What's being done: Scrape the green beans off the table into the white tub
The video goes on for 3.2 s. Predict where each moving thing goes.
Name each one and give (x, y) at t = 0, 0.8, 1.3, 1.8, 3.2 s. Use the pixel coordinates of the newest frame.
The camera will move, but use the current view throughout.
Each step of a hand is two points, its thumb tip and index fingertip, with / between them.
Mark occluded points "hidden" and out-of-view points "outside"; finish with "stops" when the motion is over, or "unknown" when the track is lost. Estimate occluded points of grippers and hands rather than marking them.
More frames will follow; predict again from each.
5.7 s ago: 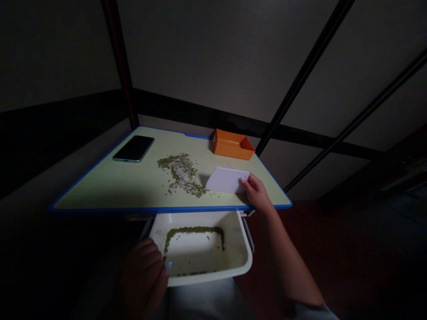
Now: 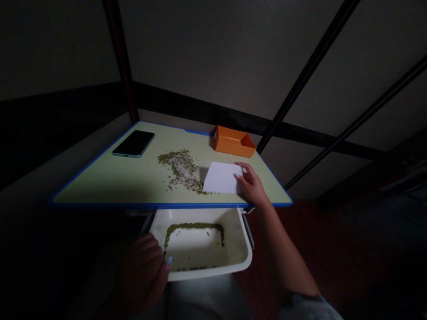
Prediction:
white plastic scraper: (222, 178) (222, 180) (223, 181) (222, 182) (215, 186)
right hand: (235, 176)/(236, 166) (236, 177)/(234, 167) (236, 177)/(234, 168) (234, 179)/(233, 169) (228, 183)/(225, 172)

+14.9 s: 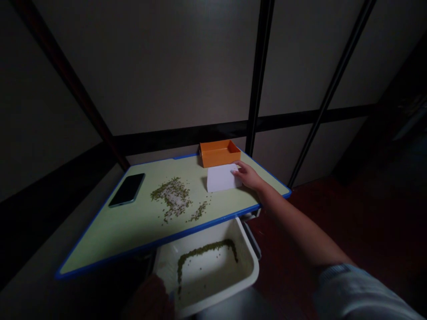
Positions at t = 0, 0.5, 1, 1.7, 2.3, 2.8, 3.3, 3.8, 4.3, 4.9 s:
white plastic scraper: (223, 178) (219, 182) (221, 184) (223, 185) (221, 184) (221, 187) (221, 188) (220, 191) (217, 192) (216, 193)
right hand: (231, 172)/(230, 168) (227, 175)/(223, 169) (228, 177)/(224, 171) (230, 178)/(227, 172) (228, 178)/(226, 172) (227, 179)/(225, 173) (228, 181)/(226, 174) (225, 182)/(223, 176) stops

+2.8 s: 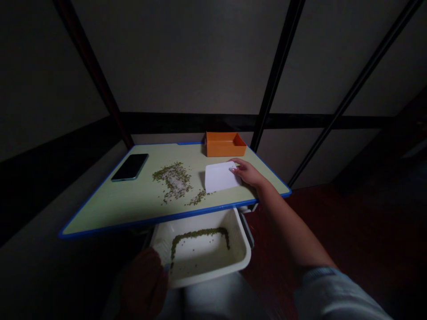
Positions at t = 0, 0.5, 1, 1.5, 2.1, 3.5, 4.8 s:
white plastic scraper: (222, 177) (222, 178) (220, 181) (217, 181) (216, 182) (214, 183) (211, 188)
small batch of green beans: (199, 196) (199, 197) (198, 198) (198, 200) (198, 201) (199, 203) (204, 207)
right hand: (230, 170)/(228, 165) (230, 172)/(229, 166) (227, 173)/(226, 167) (225, 174)/(223, 168) (224, 175)/(223, 168) (221, 176)/(220, 170) (219, 182)/(219, 175)

